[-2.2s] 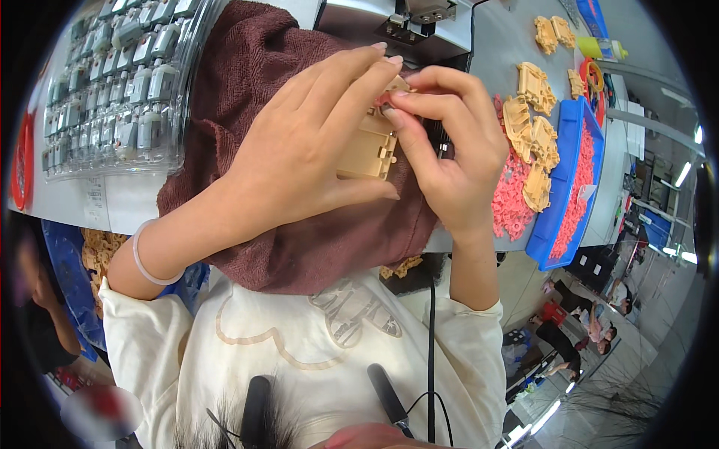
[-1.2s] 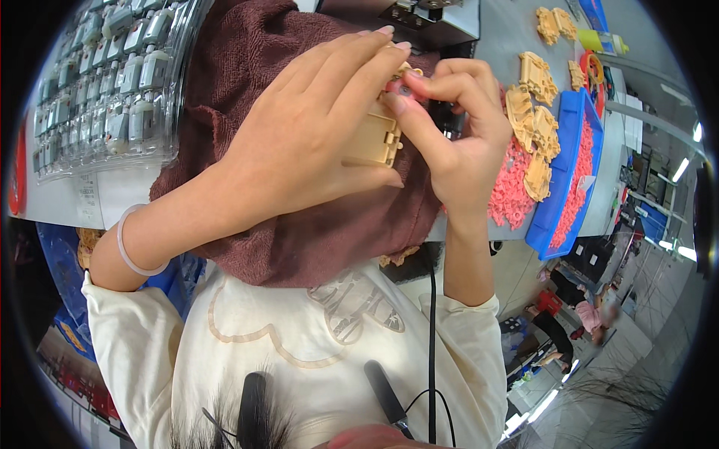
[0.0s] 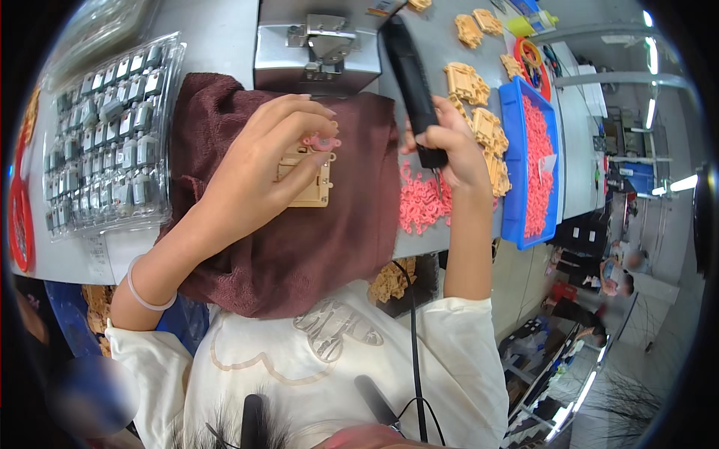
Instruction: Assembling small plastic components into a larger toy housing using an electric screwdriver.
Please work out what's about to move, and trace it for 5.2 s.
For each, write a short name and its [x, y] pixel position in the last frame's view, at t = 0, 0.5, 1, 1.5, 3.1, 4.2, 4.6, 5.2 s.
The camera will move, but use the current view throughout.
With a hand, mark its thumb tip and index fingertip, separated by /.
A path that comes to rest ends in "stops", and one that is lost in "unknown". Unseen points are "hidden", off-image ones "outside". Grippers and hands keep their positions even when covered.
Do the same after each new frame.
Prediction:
tan plastic toy housing: [307, 174] [321, 180] [324, 201] hidden hidden hidden hidden hidden
small pink plastic cap: [322, 143] [330, 141] [338, 148] hidden hidden hidden hidden hidden
black electric screwdriver: [411, 88] [497, 15] outside outside [503, 107] [489, 110] [470, 121] [457, 119]
right hand: [421, 134]/[413, 99] outside outside outside [527, 64]/[509, 68] [502, 51]/[485, 60] [458, 75]/[433, 83] [457, 45]/[429, 53]

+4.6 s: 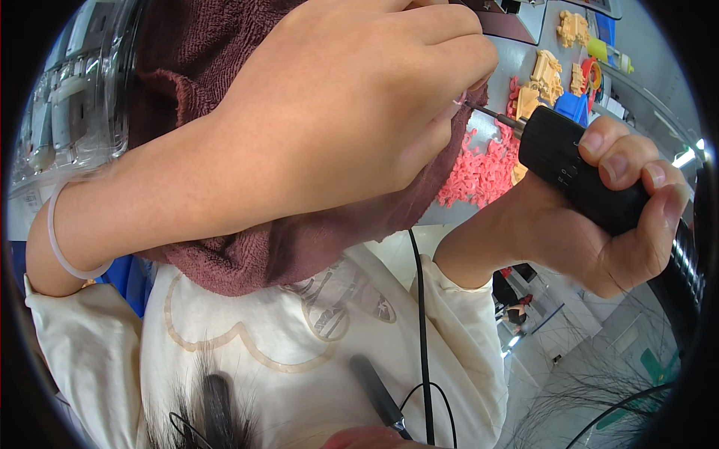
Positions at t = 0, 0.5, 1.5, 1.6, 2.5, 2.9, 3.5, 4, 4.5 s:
black electric screwdriver: [612, 196] [597, 173] [608, 18] [609, 15] [671, 175] [641, 168] [630, 157] [611, 163] [619, 192]
right hand: [670, 214]/[646, 181] [679, 177]/[654, 139] unknown

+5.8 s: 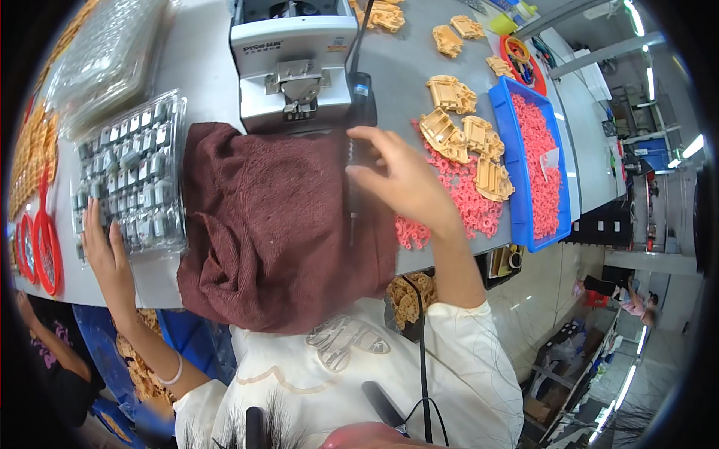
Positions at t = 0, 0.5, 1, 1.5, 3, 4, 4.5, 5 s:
tan plastic toy housing: [447, 42] [437, 39] [366, 154] [301, 202] [293, 192] [304, 193] [306, 196] [302, 187]
small silver motor: hidden hidden [79, 246] [273, 173] [303, 168] hidden hidden hidden
small pink plastic cap: hidden hidden hidden hidden [418, 167] [307, 163] stops
left hand: [108, 225]/[93, 201] [99, 233]/[94, 212] [88, 247]/[74, 225] [283, 183]/[274, 150] [304, 236]/[322, 152] [324, 233]/[302, 124] [320, 231]/[305, 131] [321, 209]/[298, 126]
right hand: [359, 164]/[361, 128] [429, 48]/[442, 32] [384, 130]/[372, 99] [348, 199]/[343, 155] [412, 172]/[405, 157] [312, 174]/[308, 155] [314, 176]/[316, 159] [341, 151]/[361, 125]

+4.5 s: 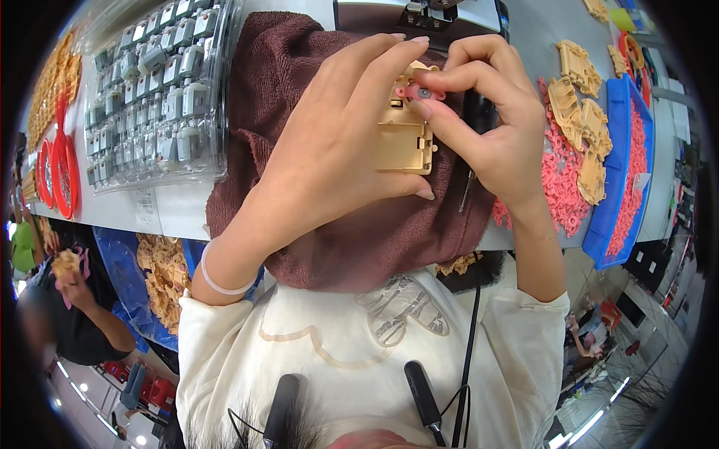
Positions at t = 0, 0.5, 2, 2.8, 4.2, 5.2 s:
black electric screwdriver: [482, 110] [482, 110] outside outside outside [617, 6]
tan plastic toy housing: [404, 129] [406, 118] [434, 156] [438, 165] [438, 170] [439, 173]
small pink plastic cap: [421, 93] [422, 91] [448, 102] [453, 105] hidden hidden
left hand: [408, 176]/[429, 45] [423, 152]/[423, 35] [426, 112]/[436, 87] [431, 113]/[439, 85] [425, 132]/[440, 100] [440, 118]/[445, 91]
right hand: [423, 107]/[433, 86] [466, 85]/[497, 62] unknown

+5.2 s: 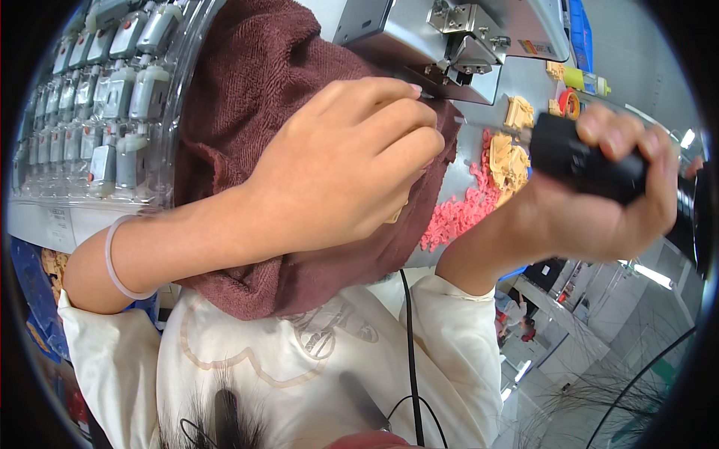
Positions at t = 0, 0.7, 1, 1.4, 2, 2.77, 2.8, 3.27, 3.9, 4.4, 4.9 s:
black electric screwdriver: [618, 177] [581, 218] [576, 214] [565, 224] [561, 227] [555, 217] [555, 217] [609, 122] [591, 85] [582, 102] [594, 105]
tan plastic toy housing: [397, 213] [392, 216] [392, 216] [392, 218] [412, 134] [400, 184] [400, 186] [393, 215] hidden hidden hidden
left hand: [411, 165]/[429, 147] [404, 162]/[425, 145] [405, 162]/[425, 147] [407, 161]/[425, 147] [407, 160]/[426, 150] [400, 158]/[423, 147] stops
right hand: [660, 173]/[654, 148] [631, 218]/[604, 195] [629, 222]/[606, 186] [610, 240]/[589, 194] [607, 249]/[585, 203] [602, 221]/[577, 181] [605, 218]/[578, 180] [656, 144]/[640, 121] [640, 101]/[616, 73] [638, 122]/[607, 84] [644, 103]/[617, 78]

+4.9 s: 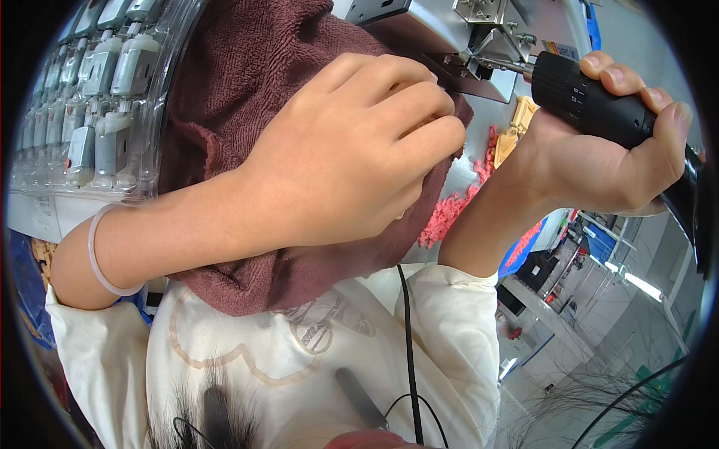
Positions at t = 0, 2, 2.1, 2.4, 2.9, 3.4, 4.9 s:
black electric screwdriver: [624, 121] [621, 135] [627, 148] [639, 178] [622, 230] [625, 230] [591, 208]
tan plastic toy housing: hidden hidden hidden [400, 217] [396, 198] [397, 200] [397, 181]
tiny metal screw: hidden hidden hidden hidden [455, 147] [463, 160] [423, 138]
right hand: [672, 129]/[647, 98] [669, 145]/[669, 134] [670, 150]/[672, 135] [687, 197]/[690, 176] [679, 271]/[691, 225] [678, 280]/[690, 230] [661, 238]/[673, 197]

